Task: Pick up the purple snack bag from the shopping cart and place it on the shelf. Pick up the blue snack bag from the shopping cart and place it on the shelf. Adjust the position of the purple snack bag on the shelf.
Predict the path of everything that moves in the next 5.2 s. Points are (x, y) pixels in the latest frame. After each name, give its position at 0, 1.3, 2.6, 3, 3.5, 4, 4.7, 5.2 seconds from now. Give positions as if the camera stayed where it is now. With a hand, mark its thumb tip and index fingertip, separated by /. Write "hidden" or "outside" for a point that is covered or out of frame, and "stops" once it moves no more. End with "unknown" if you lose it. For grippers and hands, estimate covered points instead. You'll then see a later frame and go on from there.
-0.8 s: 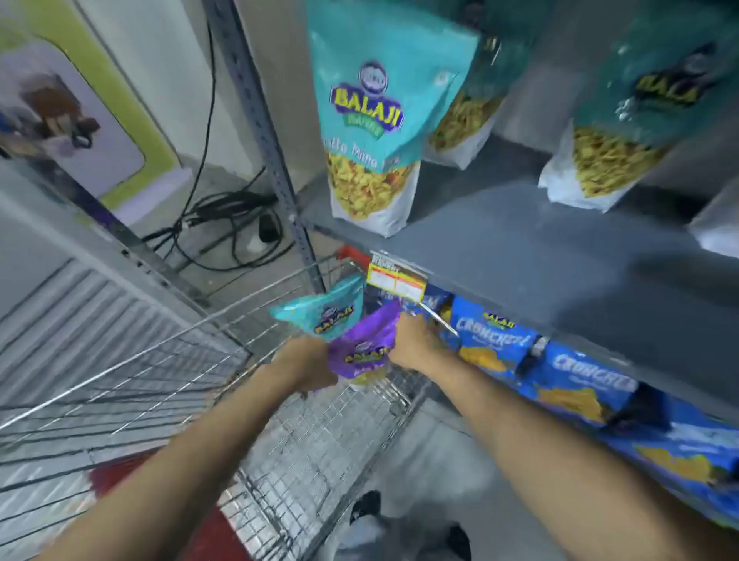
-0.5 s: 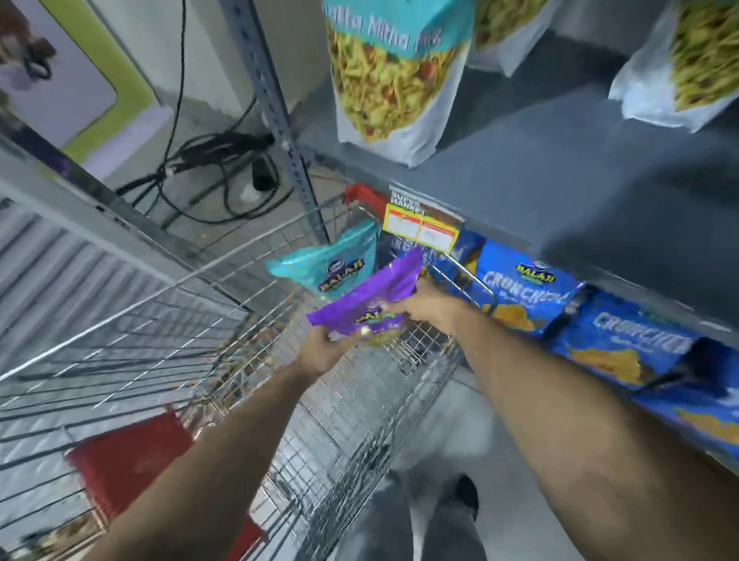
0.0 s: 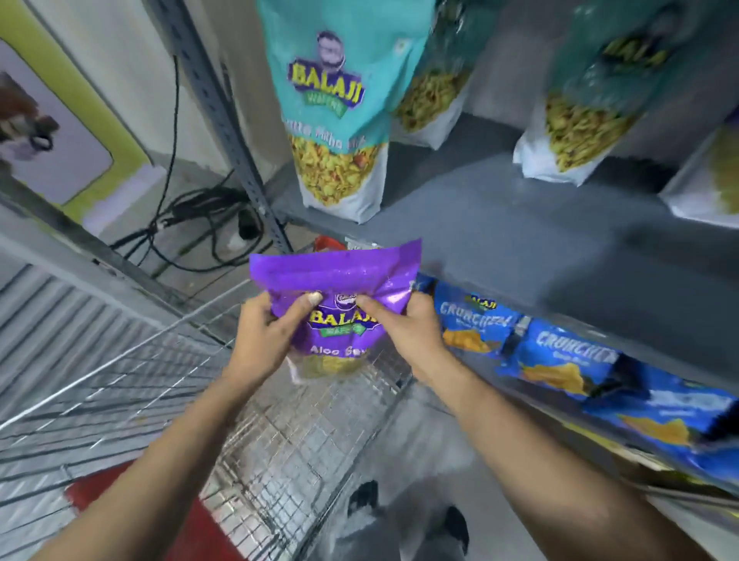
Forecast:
purple Balaji Aloo Sev snack bag: (336, 310) outside outside outside outside outside outside outside
teal Balaji Khatta Mitha snack bag: (310, 304) (310, 304) (473, 177) (599, 140) (600, 143) (572, 157) stops
left hand: (319, 296)/(327, 295) (538, 243)/(536, 246) (434, 123)/(427, 77) (572, 96)/(560, 80) (541, 192)/(530, 145) (524, 237)/(515, 192) (736, 286)/(698, 235) outside/(735, 272)
right hand: (357, 303)/(361, 297) (604, 284)/(640, 261) (558, 150)/(593, 223) (703, 89)/(678, 128) (598, 220)/(615, 186) (521, 267)/(554, 226) outside outside

